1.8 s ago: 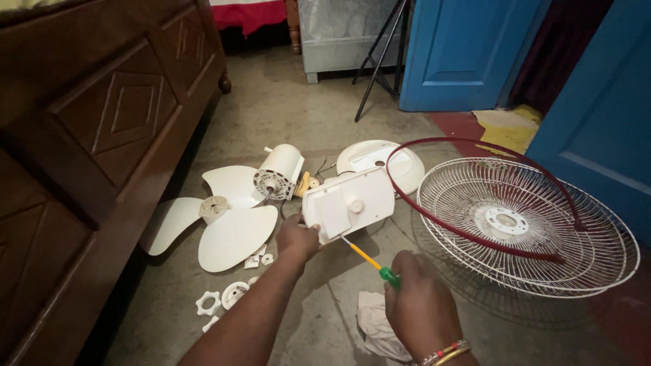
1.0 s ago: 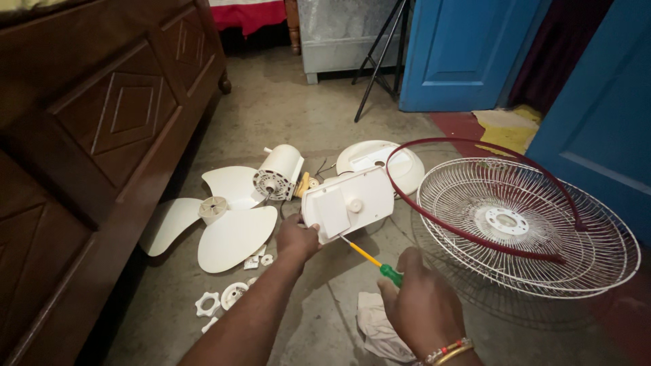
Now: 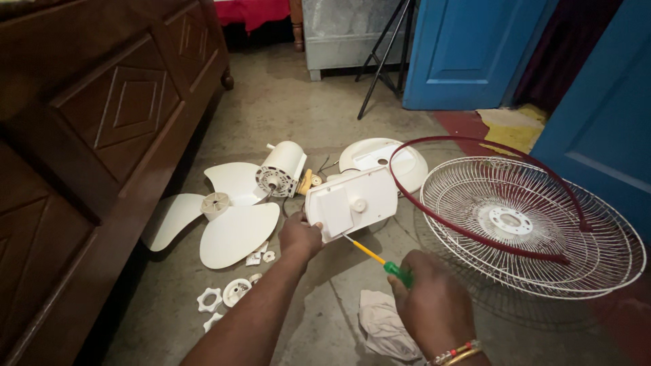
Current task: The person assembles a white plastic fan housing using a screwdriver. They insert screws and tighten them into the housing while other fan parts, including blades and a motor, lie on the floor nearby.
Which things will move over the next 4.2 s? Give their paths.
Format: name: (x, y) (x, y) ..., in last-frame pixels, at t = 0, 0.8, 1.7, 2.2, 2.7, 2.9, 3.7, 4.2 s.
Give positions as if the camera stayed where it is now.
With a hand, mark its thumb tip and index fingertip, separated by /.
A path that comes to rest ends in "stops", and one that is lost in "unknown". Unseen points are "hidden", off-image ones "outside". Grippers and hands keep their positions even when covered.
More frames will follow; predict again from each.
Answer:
white plastic fan housing: (352, 202) (352, 203) (352, 203) (351, 203) (352, 204) (351, 205) (349, 221) (347, 228)
yellow and green screwdriver: (381, 261) (382, 262) (381, 261) (383, 261) (384, 261) (384, 259) (404, 241) (395, 242)
left hand: (321, 225)/(312, 221) (320, 226)/(309, 220) (320, 226)/(309, 220) (320, 226)/(310, 221) (320, 227)/(309, 221) (320, 228)/(308, 222) (315, 254)/(309, 246) (312, 262)/(306, 253)
right hand: (391, 278)/(407, 269) (396, 275)/(406, 290) (391, 276)/(406, 271) (397, 279)/(410, 268) (397, 276)/(410, 263) (395, 262)/(407, 268) (417, 253)/(415, 260) (406, 255)/(403, 255)

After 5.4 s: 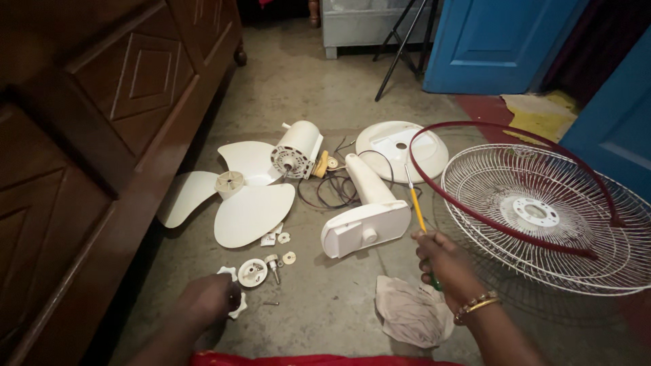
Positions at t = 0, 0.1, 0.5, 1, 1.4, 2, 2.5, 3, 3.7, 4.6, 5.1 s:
yellow and green screwdriver: (422, 225) (423, 223) (429, 221) (428, 223) (427, 225) (420, 232) (415, 237) (412, 246) (410, 250) (418, 222) (413, 222)
small metal screw: hidden hidden hidden hidden hidden hidden hidden (246, 277) (342, 274) hidden hidden
left hand: (231, 303)/(230, 305) (232, 305)/(232, 303) (234, 303)/(230, 304) (235, 304)/(229, 302) (234, 302)/(226, 303) (239, 304)/(234, 303) (240, 301)/(233, 303) (259, 274)/(257, 271) (346, 276)/(343, 274) (378, 219)/(371, 196) (386, 216)/(382, 200)
right hand: (416, 238)/(413, 242) (418, 237)/(414, 240) (421, 235)/(421, 240) (419, 232)/(421, 243) (418, 233)/(419, 243) (410, 238)/(414, 253) (404, 241)/(408, 255) (392, 247)/(401, 263) (387, 256)/(393, 263) (395, 224)/(396, 220) (391, 219)/(392, 216)

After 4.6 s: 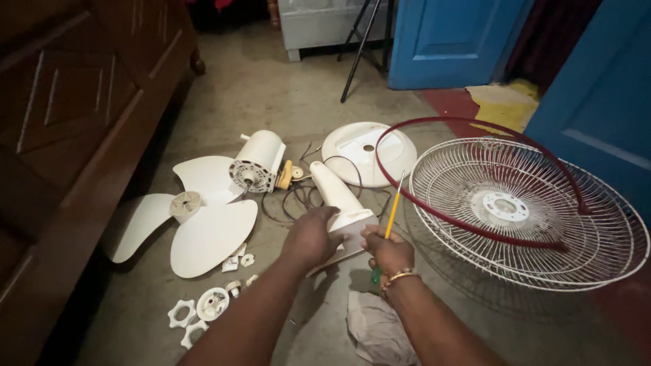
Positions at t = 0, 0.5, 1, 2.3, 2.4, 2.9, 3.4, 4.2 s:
white plastic fan housing: (342, 219) (344, 216) (342, 216) (341, 215) (342, 214) (342, 215) (342, 215) (334, 200)
yellow and green screwdriver: (389, 231) (385, 231) (381, 230) (379, 230) (379, 229) (378, 228) (379, 228) (377, 197)
left hand: (345, 233)/(336, 208) (353, 228)/(349, 211) (352, 227)/(350, 211) (352, 225)/(349, 209) (352, 225)/(349, 210) (350, 225)/(348, 209) (353, 227)/(348, 211) (342, 188)/(330, 174)
right hand: (365, 235)/(367, 230) (362, 229)/(364, 226) (360, 228)/(360, 227) (360, 228)/(362, 227) (359, 228)/(361, 229) (360, 226)/(360, 227) (360, 228)/(360, 228) (355, 196)/(356, 195)

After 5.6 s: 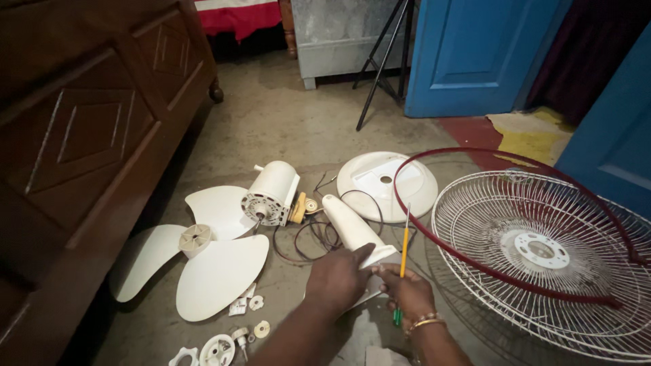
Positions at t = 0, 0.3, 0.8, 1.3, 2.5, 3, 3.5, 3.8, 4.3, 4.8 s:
yellow and green screwdriver: (403, 268) (403, 266) (403, 265) (403, 264) (399, 267) (399, 269) (423, 266) (456, 330) (426, 321) (424, 316)
right hand: (379, 269)/(378, 270) (382, 267)/(380, 266) (380, 267)/(380, 263) (379, 267)/(381, 265) (379, 266)/(377, 264) (381, 271)/(377, 266) (418, 274)/(419, 273) (455, 338)/(458, 332) (432, 333)/(433, 334) (425, 323)/(429, 327)

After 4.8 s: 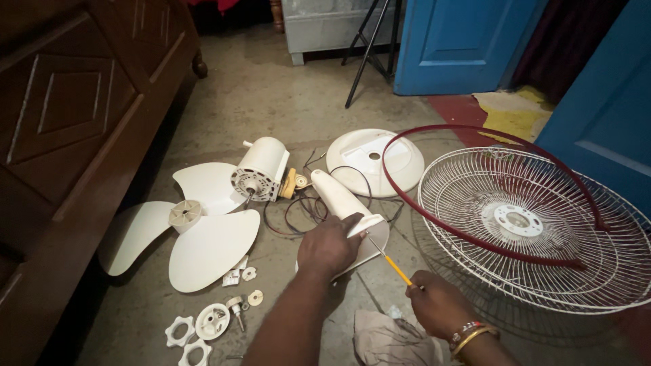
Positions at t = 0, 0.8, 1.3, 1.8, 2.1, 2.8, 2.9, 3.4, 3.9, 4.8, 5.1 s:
left hand: (364, 235)/(359, 215) (363, 233)/(359, 215) (364, 234)/(360, 216) (363, 235)/(360, 216) (363, 234)/(360, 216) (363, 234)/(360, 216) (363, 234)/(360, 216) (362, 235)/(359, 216) (364, 235)/(360, 216) (361, 237)/(357, 215) (355, 231)/(345, 220)

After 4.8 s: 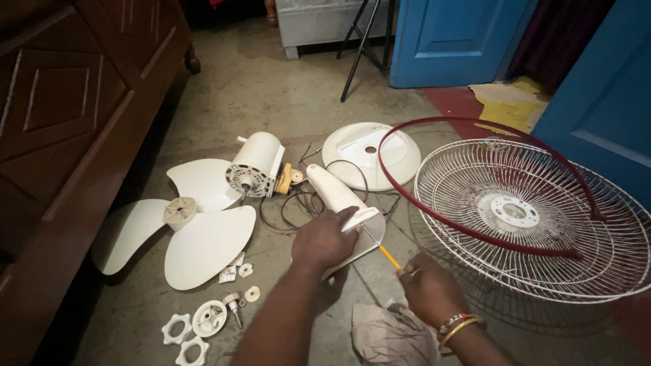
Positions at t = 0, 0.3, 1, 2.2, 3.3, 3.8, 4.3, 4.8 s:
yellow and green screwdriver: (399, 266) (402, 268) (409, 278) (402, 264) (399, 265) (407, 272) (397, 265) (403, 270)
left hand: (357, 231)/(353, 210) (351, 225)/(341, 215) (353, 227)/(338, 220) (354, 227)/(340, 218) stops

